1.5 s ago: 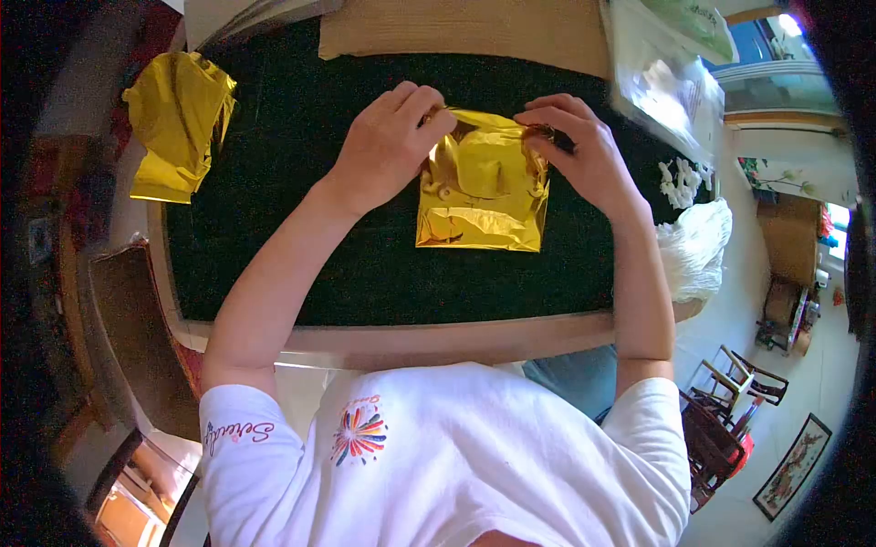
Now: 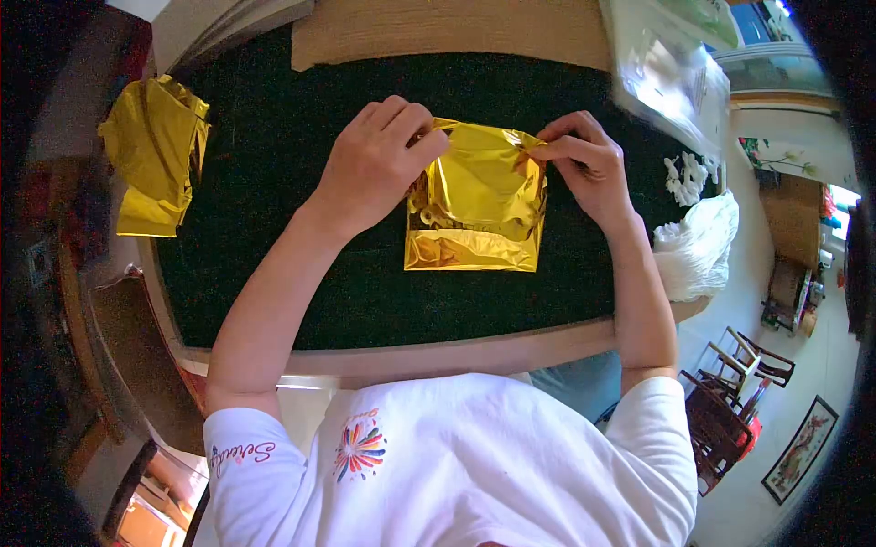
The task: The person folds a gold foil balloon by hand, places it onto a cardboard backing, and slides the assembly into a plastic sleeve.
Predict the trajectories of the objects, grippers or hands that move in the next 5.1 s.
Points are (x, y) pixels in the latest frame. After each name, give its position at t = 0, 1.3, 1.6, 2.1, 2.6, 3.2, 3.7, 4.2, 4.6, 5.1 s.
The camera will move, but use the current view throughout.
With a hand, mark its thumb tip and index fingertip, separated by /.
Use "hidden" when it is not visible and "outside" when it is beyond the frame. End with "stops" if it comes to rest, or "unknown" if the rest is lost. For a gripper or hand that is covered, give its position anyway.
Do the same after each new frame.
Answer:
folded gold foil balloon: (475, 196) (480, 203) (483, 209) (483, 210) (483, 209) (484, 213) (481, 217) (469, 213) stops
left hand: (422, 147)/(429, 142) (426, 161)/(438, 155) (417, 190)/(430, 174) (475, 207)/(490, 182) (505, 232)/(523, 219) (472, 192)/(494, 166) (465, 183)/(483, 159) (403, 187)/(426, 163) (432, 219)/(416, 233) (397, 159)/(398, 133)
right hand: (552, 155)/(536, 150) (532, 189)/(507, 137) (533, 192)/(504, 132) (532, 196)/(505, 131) (532, 192)/(504, 135) (547, 160)/(524, 120) (514, 183)/(491, 138) (514, 186)/(473, 151) (504, 186)/(470, 153) (497, 191)/(467, 157)

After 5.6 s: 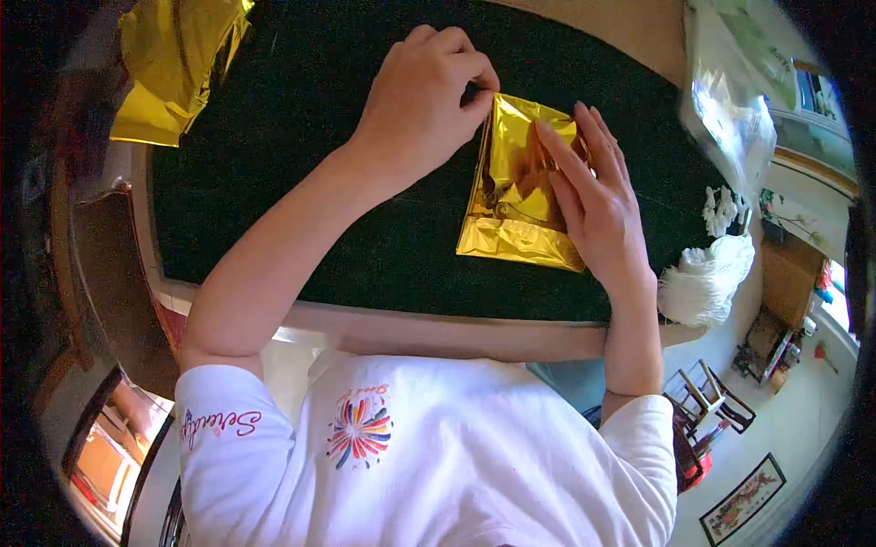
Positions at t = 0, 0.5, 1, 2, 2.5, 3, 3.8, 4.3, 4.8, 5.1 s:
left hand: (477, 95)/(478, 85) (495, 150)/(515, 102) (494, 189)/(469, 185) (467, 182)/(464, 168) (481, 142)/(492, 120) (478, 112)/(483, 85) (483, 138)/(501, 102) (479, 168)/(493, 155) (489, 180)/(500, 147) (474, 126)/(477, 104)

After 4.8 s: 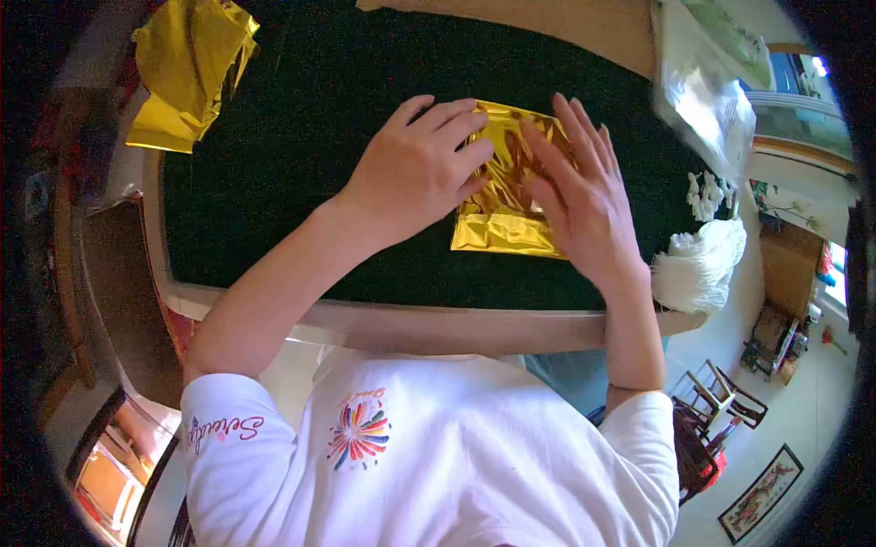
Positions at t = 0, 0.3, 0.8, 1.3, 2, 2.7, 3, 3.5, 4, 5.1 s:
left hand: (473, 175)/(481, 145) (456, 127)/(457, 107) (463, 98)/(461, 93) (453, 165)/(463, 150) (440, 169)/(449, 155) (458, 170)/(467, 157) (450, 184)/(464, 167) (462, 183)/(479, 139) (460, 188)/(477, 118) (467, 186)/(475, 122)
right hand: (533, 179)/(526, 124) (507, 185)/(501, 129) (507, 183)/(504, 128) (515, 179)/(503, 129) (514, 154)/(489, 116) (507, 161)/(487, 127) (504, 161)/(485, 128) (506, 163)/(489, 131) (506, 163)/(498, 111) (582, 153)/(582, 125)

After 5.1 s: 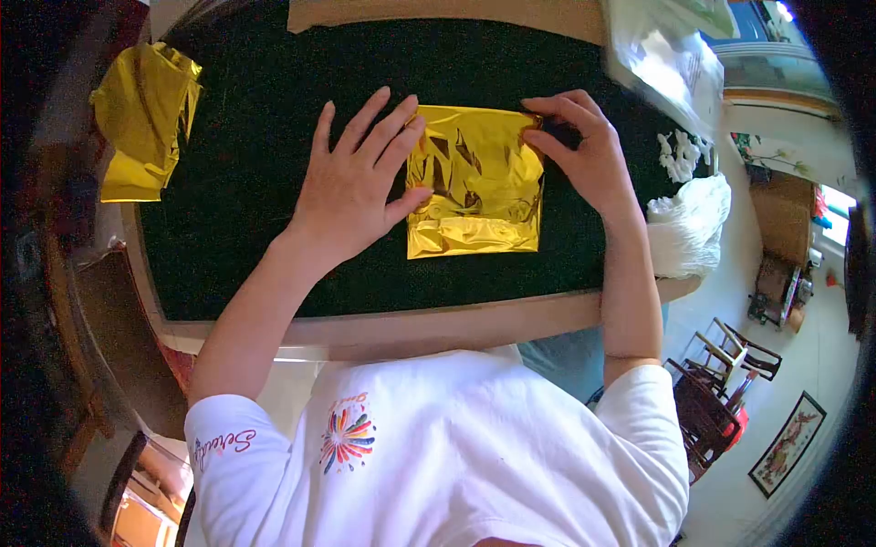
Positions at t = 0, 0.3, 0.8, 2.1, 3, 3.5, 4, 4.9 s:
small white string bundle: hidden hidden hidden (505, 164) (513, 213) stops
right hand: (534, 132)/(530, 104) (531, 139)/(531, 105) (525, 152)/(502, 116) (529, 162)/(524, 153) (479, 129)/(464, 114) unknown

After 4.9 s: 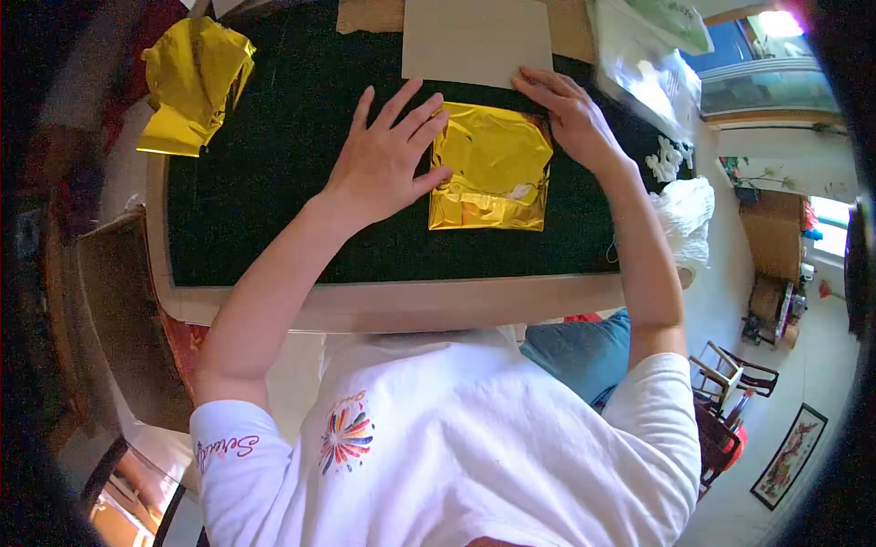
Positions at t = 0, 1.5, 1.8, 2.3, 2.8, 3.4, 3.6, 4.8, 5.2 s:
small white string bundle: (520, 191) (520, 191) (520, 191) (520, 191) (520, 191) (520, 191) (520, 191) (521, 180) (515, 129)
left hand: (444, 169)/(440, 113) (418, 137)/(442, 117) (423, 145)/(448, 129) (420, 161)/(442, 146) (417, 177)/(442, 162) (420, 178)/(440, 164) (420, 180)/(439, 166) (419, 166)/(438, 155) (427, 169)/(438, 159)
right hand: (555, 107)/(515, 79) (560, 157)/(526, 128) (561, 158)/(528, 127) (560, 159)/(526, 128) (562, 160)/(526, 128) (566, 168)/(534, 143) (554, 195)/(516, 179) (554, 172)/(533, 145) (552, 175)/(536, 152)

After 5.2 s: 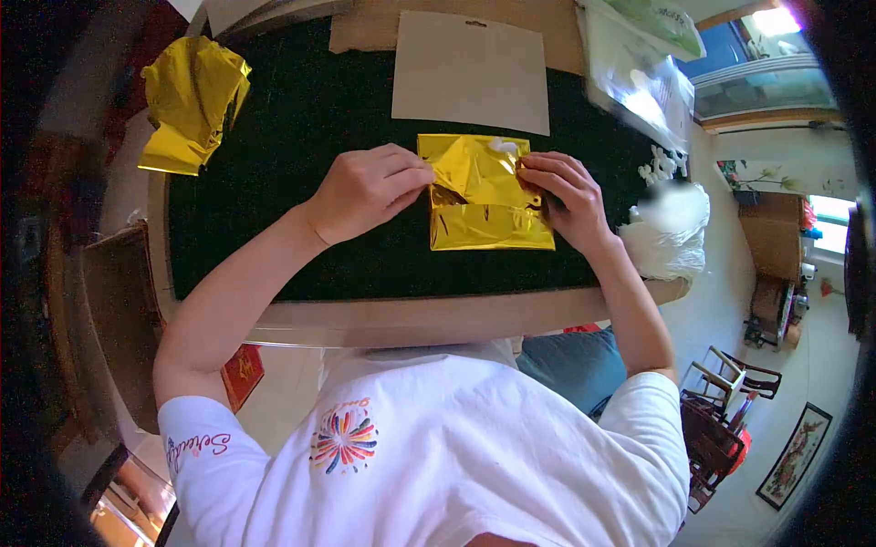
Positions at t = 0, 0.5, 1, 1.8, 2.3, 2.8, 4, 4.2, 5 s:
folded gold foil balloon: (485, 191) (504, 147) (479, 74) (483, 64) (498, 66) (470, 180) (449, 207) (438, 202) (444, 179)
small white string bundle: (504, 146) (492, 83) stops
left hand: (418, 188)/(427, 178) (417, 136)/(428, 123) (431, 71)/(426, 77) (430, 54)/(427, 61) (425, 60)/(425, 44) (400, 203)/(418, 185) (402, 271)/(412, 260) (440, 287)/(460, 266) (425, 265)/(440, 248)
right hand: (542, 190)/(525, 168) (545, 150)/(535, 134) (529, 87)/(542, 63) (529, 91)/(540, 64) (551, 112)/(556, 79) (574, 180)/(567, 160) (458, 162)/(465, 150) (416, 153)/(410, 147) (458, 209)/(440, 179)

